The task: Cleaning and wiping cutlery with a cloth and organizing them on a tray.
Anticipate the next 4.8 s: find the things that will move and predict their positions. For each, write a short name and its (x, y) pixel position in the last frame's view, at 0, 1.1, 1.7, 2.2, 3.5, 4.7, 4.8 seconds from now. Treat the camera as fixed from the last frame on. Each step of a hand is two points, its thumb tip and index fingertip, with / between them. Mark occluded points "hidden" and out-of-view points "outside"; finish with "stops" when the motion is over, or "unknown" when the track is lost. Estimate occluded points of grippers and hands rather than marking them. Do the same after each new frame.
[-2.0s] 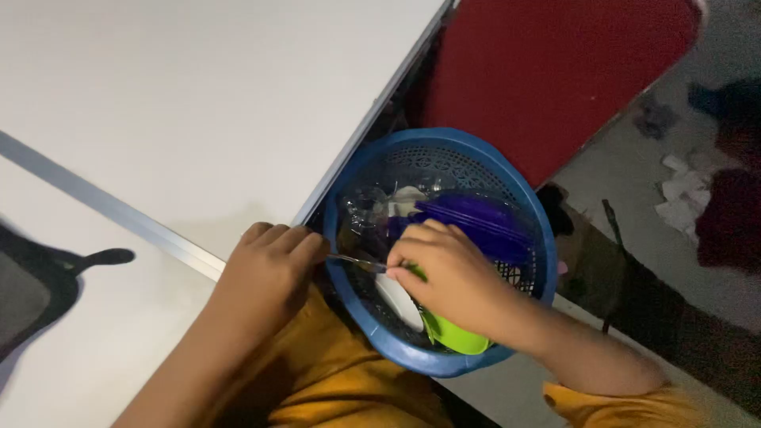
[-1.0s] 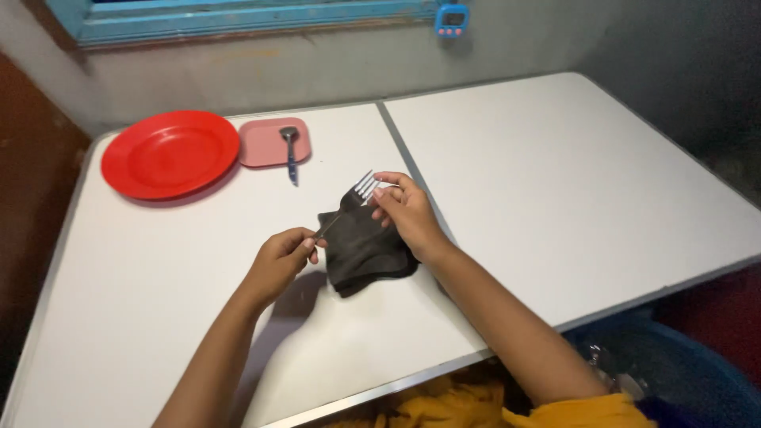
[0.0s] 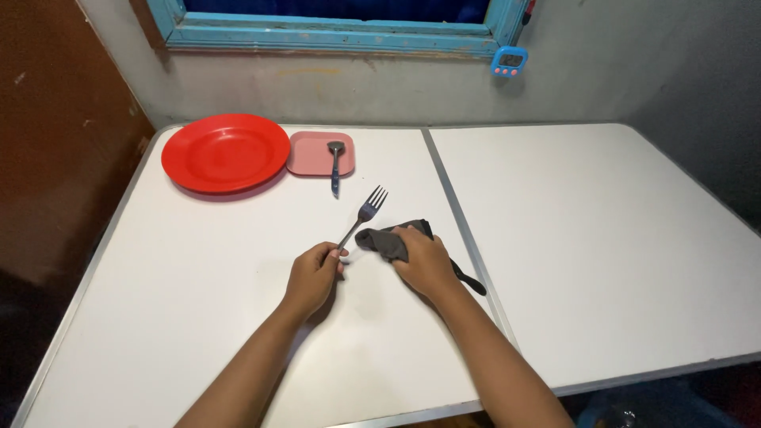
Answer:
metal fork: (354, 227) (358, 233) (359, 230) (358, 239) (364, 243) (352, 223) (351, 223)
dark gray cloth: (398, 241) (376, 239) (362, 258) (386, 233) (397, 228) (396, 226) (383, 242)
left hand: (336, 253)/(346, 256) (340, 260)/(351, 268) (340, 260)/(349, 267) (341, 262)/(350, 273) (344, 266)/(352, 276) (338, 256)/(344, 251) (338, 257)/(345, 249)
right hand: (394, 258)/(394, 233) (377, 252)/(354, 226) (364, 278)/(343, 249) (391, 256)/(370, 218) (397, 257)/(381, 210) (406, 242)/(397, 207) (389, 254)/(378, 221)

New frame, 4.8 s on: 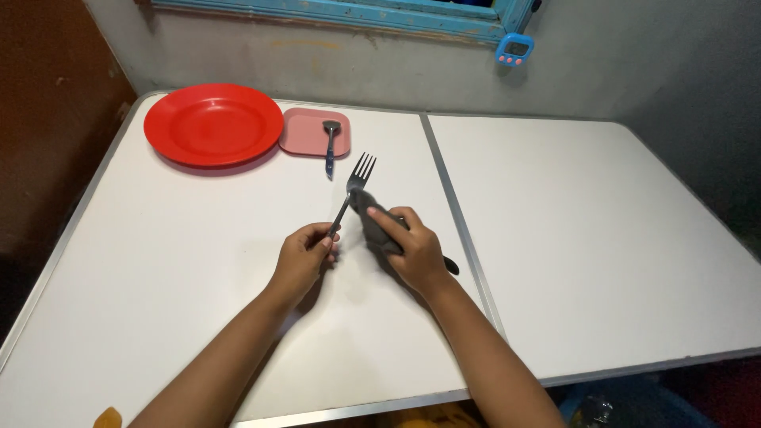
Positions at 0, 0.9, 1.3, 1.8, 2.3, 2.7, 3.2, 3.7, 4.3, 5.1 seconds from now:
metal fork: (346, 204) (342, 199) (316, 209) (303, 203) (335, 215) (333, 220) (328, 217) (318, 214) (314, 211) (363, 232)
dark gray cloth: (379, 226) (356, 240) (348, 256) (373, 228) (360, 270) (366, 272) (364, 278) (363, 287) (377, 265) (360, 268)
left hand: (331, 238)/(338, 230) (334, 246)/(341, 226) (318, 221)/(328, 228) (312, 215)/(317, 220) (340, 239)/(343, 242) (344, 237)/(346, 245) (333, 226)/(339, 233) (324, 222)/(328, 231) (323, 217)/(320, 228) (345, 254)/(350, 250)
right hand: (384, 239)/(375, 203) (361, 255)/(344, 228) (358, 263)/(331, 253) (376, 255)/(362, 214) (358, 250)/(347, 233) (353, 268)/(355, 245) (351, 267)/(352, 254) (349, 276)/(346, 263) (364, 243)/(362, 237) (353, 276)/(358, 248)

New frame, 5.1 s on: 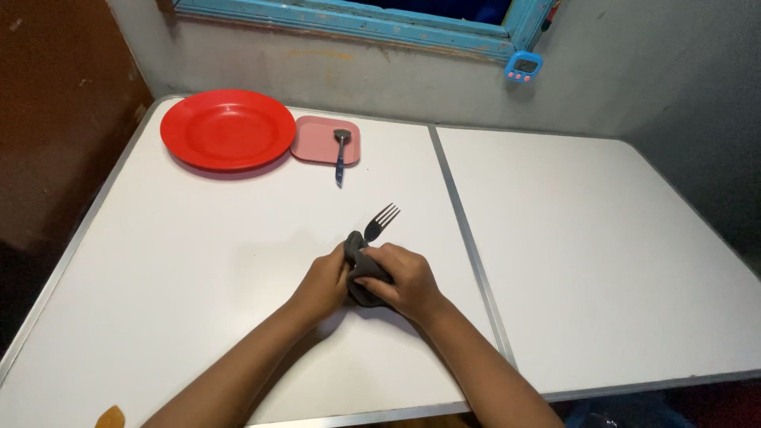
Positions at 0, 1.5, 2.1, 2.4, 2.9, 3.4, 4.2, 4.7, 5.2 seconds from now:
metal fork: (370, 237) (370, 253) (366, 250) (366, 252) (367, 257) (364, 244) (309, 185) (297, 169) (305, 166)
dark gray cloth: (366, 272) (407, 265) (401, 249) (388, 261) (404, 247) (445, 233) (358, 256) stops
metal spoon: (341, 156) (341, 156) (341, 156) (341, 156) (341, 156) (341, 156) (341, 156) (326, 156) (320, 158)
left hand: (351, 258)/(356, 255) (360, 262)/(361, 277) (355, 258)/(356, 271) (357, 260)/(359, 268) (362, 261)/(363, 268) (355, 254)/(357, 267) (305, 202)/(314, 195) (290, 187)/(292, 175) (303, 191)/(302, 179)
right hand: (359, 280)/(365, 252) (410, 227)/(395, 239) (414, 227)/(405, 207) (385, 243)/(380, 227) (406, 223)/(407, 214) (454, 205)/(458, 200) (361, 204)/(364, 201) (325, 189)/(328, 199) (322, 194)/(323, 197)

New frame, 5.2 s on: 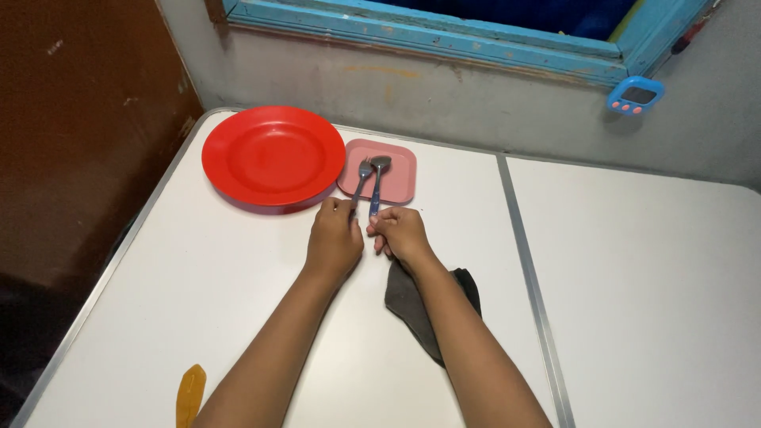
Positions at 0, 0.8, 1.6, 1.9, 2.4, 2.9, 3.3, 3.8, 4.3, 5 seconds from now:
metal spoon: (377, 189) (357, 182) (356, 182) (357, 176) (360, 179) (372, 177) (366, 178) stops
left hand: (353, 220)/(354, 206) (341, 211)/(342, 201) (346, 215)/(346, 204) (345, 210)/(344, 200) (347, 213)/(349, 204) (350, 211)/(353, 208) (351, 212)/(354, 206) (349, 211)/(351, 205) (347, 208)/(351, 207) (360, 201)/(361, 201)
right hand: (372, 220)/(372, 223) (353, 207)/(351, 210) (356, 211)/(356, 213) (357, 211)/(357, 209) (354, 205)/(357, 208) (358, 206)/(365, 198) (359, 207)/(365, 193) (359, 203)/(359, 191) (359, 205)/(359, 195) (376, 202)/(378, 191)

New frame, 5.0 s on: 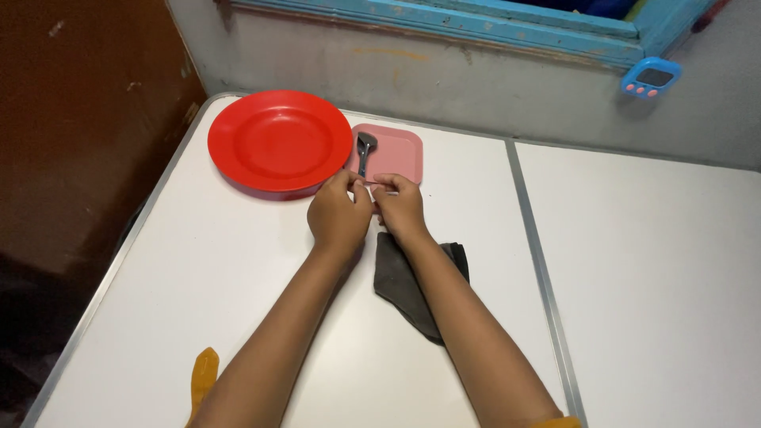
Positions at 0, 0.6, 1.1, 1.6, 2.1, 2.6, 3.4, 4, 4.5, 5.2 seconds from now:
metal fork: (361, 166) (401, 189) stops
left hand: (359, 183)/(359, 183) (417, 211)/(418, 207) (527, 258)/(530, 252) outside outside outside outside outside outside outside
right hand: (374, 186)/(376, 177) (421, 211)/(414, 209) (536, 272)/(528, 265) outside outside outside outside outside outside outside

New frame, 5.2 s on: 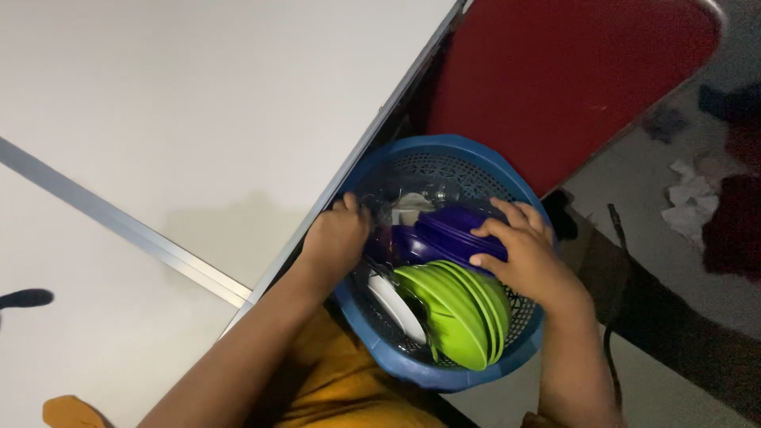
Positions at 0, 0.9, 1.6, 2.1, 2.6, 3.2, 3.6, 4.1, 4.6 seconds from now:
dark gray cloth: (24, 298) (24, 298) (24, 298) (24, 298) (24, 298) (52, 223) (62, 217) (33, 190) (19, 263)
metal fork: hidden hidden (389, 271) (356, 252) (116, 210) outside outside outside outside
left hand: (353, 232)/(352, 220) (354, 239)/(359, 220) (365, 270)/(383, 258) (321, 236)/(330, 236) (1, 273)/(13, 275) outside outside outside outside
right hand: (473, 261)/(476, 231) (464, 269)/(472, 231) (462, 264)/(470, 227) (471, 262)/(475, 225) (258, 233)/(247, 223) outside outside outside outside

